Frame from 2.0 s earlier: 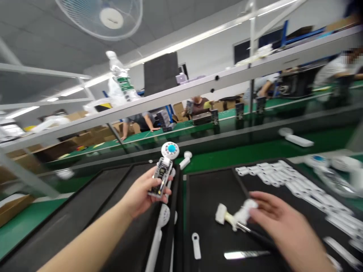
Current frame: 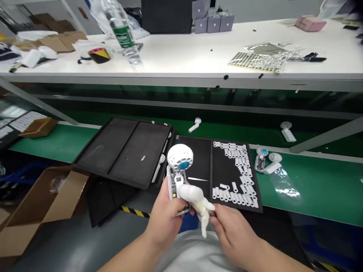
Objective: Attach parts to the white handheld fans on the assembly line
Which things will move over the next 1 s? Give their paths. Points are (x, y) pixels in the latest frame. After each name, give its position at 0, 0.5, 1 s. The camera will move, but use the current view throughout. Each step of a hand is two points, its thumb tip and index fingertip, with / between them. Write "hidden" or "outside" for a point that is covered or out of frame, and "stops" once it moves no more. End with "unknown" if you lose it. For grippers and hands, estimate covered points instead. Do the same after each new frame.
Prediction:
white handheld fan with blue center and open handle: (179, 178) outside (171, 194)
small hammer wrapped in white cloth: (199, 206) (148, 207) (222, 165)
left hand: (188, 201)/(183, 184) outside (184, 202)/(175, 197)
right hand: (217, 223)/(213, 228) (134, 246)/(148, 235) (221, 174)/(224, 172)

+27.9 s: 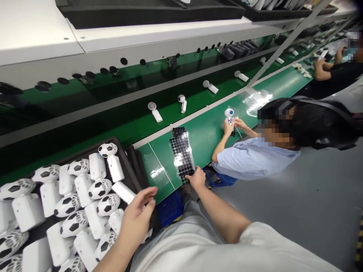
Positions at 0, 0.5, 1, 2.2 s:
clear sheet of black round stickers: (183, 156) (180, 178) (174, 170) (156, 179)
left hand: (155, 199)/(153, 192) (172, 159)/(174, 162) (178, 173)/(174, 165) (152, 182)/(152, 179)
right hand: (188, 172)/(194, 167) (188, 194)/(187, 186) (181, 168)/(180, 160) (185, 162)/(175, 170)

